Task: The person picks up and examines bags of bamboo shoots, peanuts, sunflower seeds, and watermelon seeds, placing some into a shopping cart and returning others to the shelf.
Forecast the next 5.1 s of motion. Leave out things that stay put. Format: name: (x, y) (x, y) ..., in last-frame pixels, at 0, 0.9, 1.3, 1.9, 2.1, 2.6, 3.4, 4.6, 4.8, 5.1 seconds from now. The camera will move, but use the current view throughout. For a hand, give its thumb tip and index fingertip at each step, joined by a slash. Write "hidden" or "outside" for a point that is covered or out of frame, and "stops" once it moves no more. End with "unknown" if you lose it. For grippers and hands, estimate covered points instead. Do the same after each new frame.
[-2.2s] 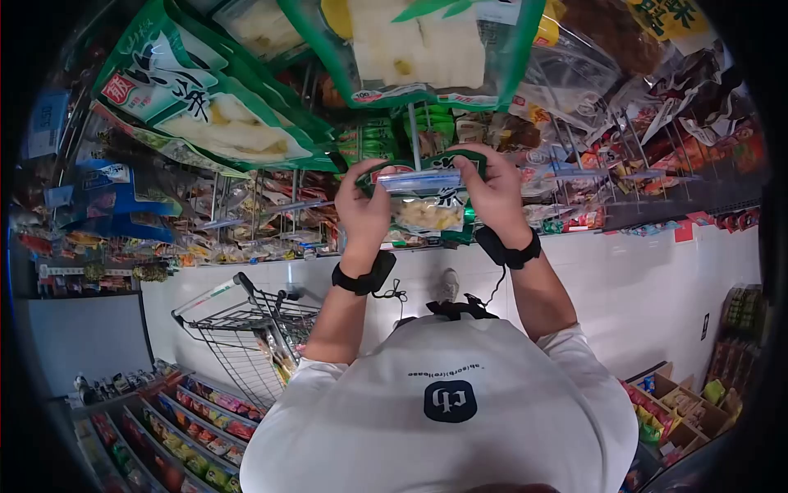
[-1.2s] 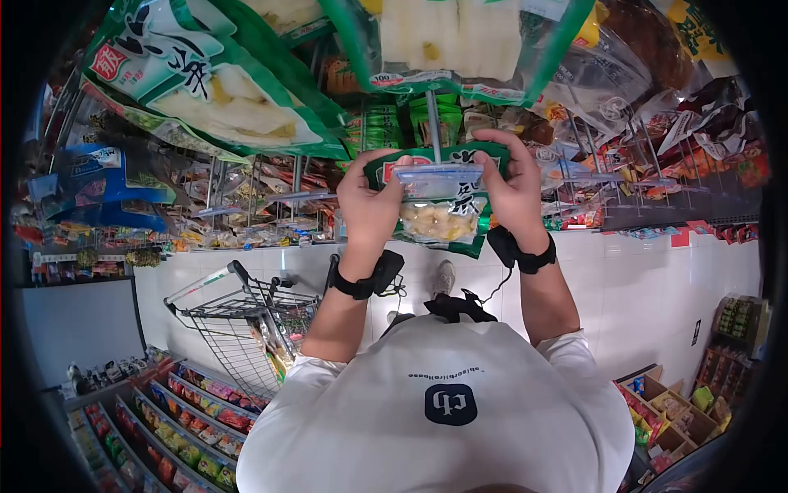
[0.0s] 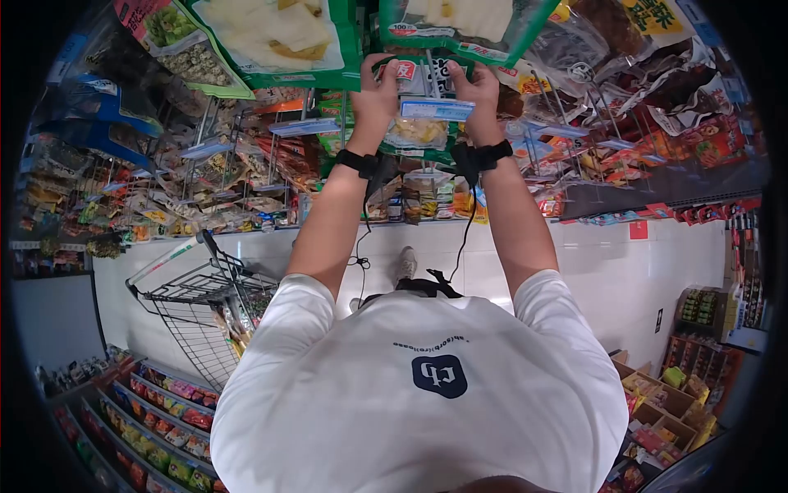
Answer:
green bag of pale bamboo shoots: (422, 108) (415, 85) stops
green bag of yellow bamboo shoots: hidden (241, 352) (241, 352) (241, 352) (241, 352) (241, 352) (220, 343) (185, 343) (177, 345) (152, 321)
left hand: (397, 60)/(389, 58) (304, 223)/(303, 222) (274, 375)/(276, 374) (322, 421)/(324, 419) (308, 419)/(315, 417) (299, 412)/(306, 409) (220, 358)/(226, 352) (187, 386)/(188, 372) (175, 382)/(178, 371) (165, 396)/(166, 383)
right hand: (449, 63)/(451, 61) (435, 157)/(437, 140) (319, 266)/(312, 259) (263, 352)/(260, 349) (245, 342)/(244, 339) (230, 320)/(230, 319) (209, 339)/(217, 336) (181, 350)/(181, 344) (171, 353)/(168, 346) (152, 329)/(150, 321)

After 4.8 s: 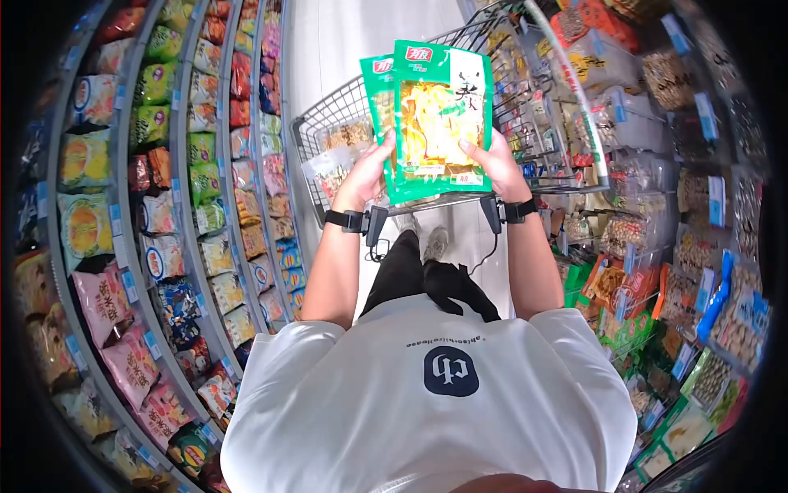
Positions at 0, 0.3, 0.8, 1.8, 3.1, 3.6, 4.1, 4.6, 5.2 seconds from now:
green bag of yellow bamboo shoots: (442, 121) (533, 130) (583, 204) (501, 268) (557, 334) (553, 357) (587, 374) (607, 383) (605, 394)
green bag of yellow bamboo shoots: (380, 117) (431, 133) (433, 177) (445, 257) (470, 285) (507, 343) (533, 345) hidden hidden
left hand: (391, 133)/(405, 131) (394, 153)/(412, 140) (376, 195)/(409, 173) (438, 307)/(469, 281) (418, 295)/(427, 257) (472, 346)/(486, 311) (497, 353)/(514, 328) (561, 408)/(588, 408) (633, 394)/(634, 391)
right hand: (461, 144)/(461, 125) (554, 172)/(553, 151) (597, 253)/(591, 232) (508, 325)/(522, 294) (566, 382)/(567, 349) (517, 384)/(533, 348) (519, 385)/(549, 354) (597, 406)/(599, 395) (608, 424)/(612, 413)

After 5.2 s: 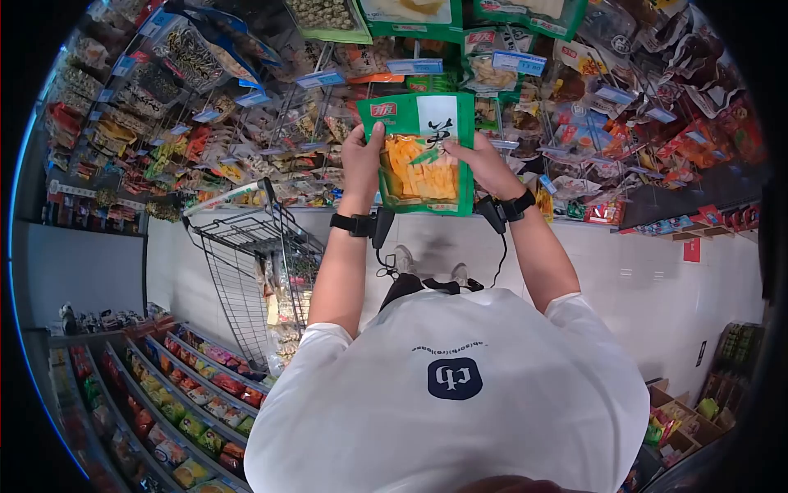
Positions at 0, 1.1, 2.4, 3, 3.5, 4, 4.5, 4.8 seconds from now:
green bag of yellow bamboo shoots: (421, 154) (425, 102) (422, 77) stops
left hand: (381, 127)/(387, 121) (386, 76)/(386, 73) (371, 98)/(365, 90) (338, 338)/(342, 342) (310, 371)/(303, 379) (309, 376)/(307, 376) (295, 375)/(292, 374) (278, 368)/(279, 365)
right hand: (447, 142)/(439, 137) (446, 72)/(447, 69) (478, 102)/(493, 95) (437, 186)/(435, 182) (369, 251)/(369, 246) (280, 290)/(274, 287) (275, 295)/(279, 289) (254, 291)/(255, 288)

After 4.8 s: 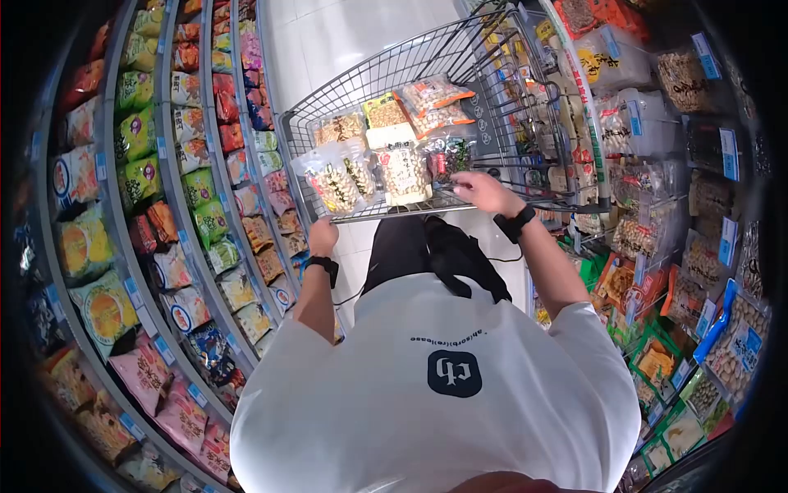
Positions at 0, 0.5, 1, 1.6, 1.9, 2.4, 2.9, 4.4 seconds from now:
orange-trimmed peanut bag: (435, 95) (437, 93) (434, 98) (438, 106) (433, 101) (448, 78) (541, 100) (432, 100)
orange-trimmed peanut bag: (442, 120) (441, 119) (436, 124) (420, 104) (409, 91) (381, 62) (366, 87) hidden
left hand: (329, 221)/(330, 213) (419, 104)/(409, 111) (410, 94)/(416, 108) (425, 99)/(410, 101) (429, 110)/(408, 96) (405, 99)/(400, 90) (299, 138)/(327, 131) (338, 213)/(376, 195)
right hand: (457, 190)/(455, 177) (454, 95)/(473, 100) (450, 102)/(455, 103) (452, 116)/(458, 131) (476, 95)/(471, 106) (489, 112)/(489, 101) (558, 177)/(559, 161) (445, 210)/(455, 184)

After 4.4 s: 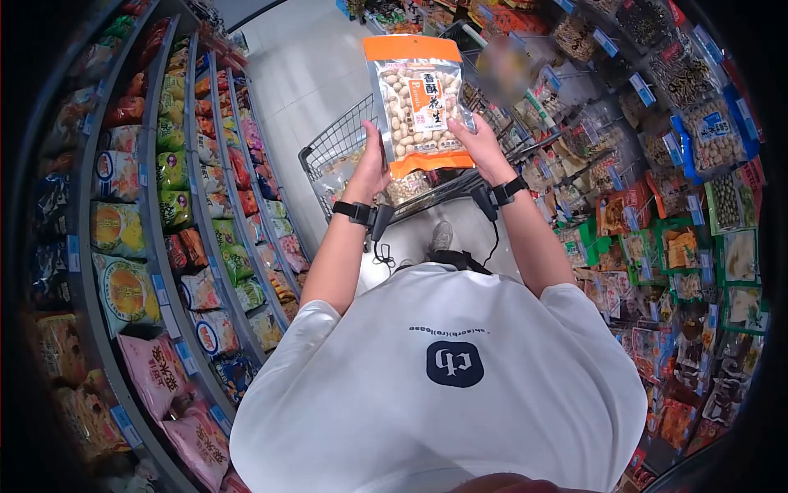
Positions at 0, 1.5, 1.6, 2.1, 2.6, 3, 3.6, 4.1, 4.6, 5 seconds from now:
orange-trimmed peanut bag: (420, 105) (602, 162) (611, 171) (625, 184) (621, 188) (629, 191) (640, 196) (650, 201) (645, 219) (638, 223)
orange-trimmed peanut bag: hidden (525, 122) (520, 122) (550, 136) (562, 147) (603, 185) (615, 202) hidden hidden hidden
left hand: (390, 123)/(408, 121) (499, 150)/(487, 133) (497, 147)/(485, 130) (525, 157)/(517, 142) (540, 140)/(530, 132) (582, 184)/(576, 169) (601, 228)/(595, 201) (613, 212)/(629, 194) (638, 215)/(644, 186) (656, 184)/(654, 183)
right hand: (450, 121)/(451, 117) (606, 191)/(594, 175) (621, 201)/(609, 189) (638, 214)/(625, 201) (639, 215)/(626, 204) (619, 215)/(605, 198) (617, 246)/(617, 224) (634, 195)/(664, 201) (665, 231)/(662, 224) (665, 230)/(663, 225)

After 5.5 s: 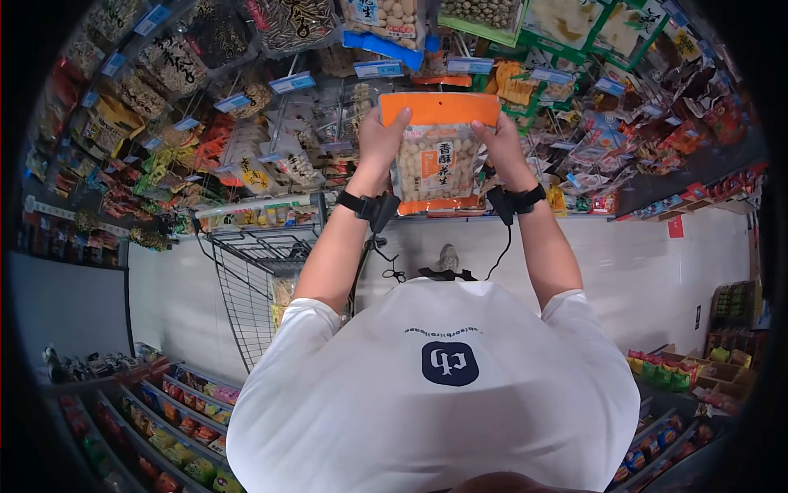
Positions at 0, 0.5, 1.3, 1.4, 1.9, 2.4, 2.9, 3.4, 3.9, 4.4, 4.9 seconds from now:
orange-trimmed peanut bag: (438, 153) (447, 152) (457, 136) (459, 131) (461, 107) (458, 102) (445, 79) stops
left hand: (408, 109)/(403, 106) (418, 106)/(420, 106) (430, 87)/(430, 88) (431, 83)/(430, 83) (434, 64)/(427, 62) (430, 58)/(426, 61) (431, 37)/(413, 34) (431, 90)/(408, 84) (348, 223)/(352, 219) (335, 333)/(327, 330) (432, 407)/(436, 409)
right hand: (473, 120)/(473, 104) (497, 112)/(484, 107) (501, 89)/(488, 96) (503, 83)/(493, 93) (506, 65)/(493, 69) (502, 59)/(491, 64) (478, 62)/(480, 63) (482, 83)/(496, 73) (505, 224)/(504, 225) (481, 248)/(483, 250) (461, 255)/(460, 256)

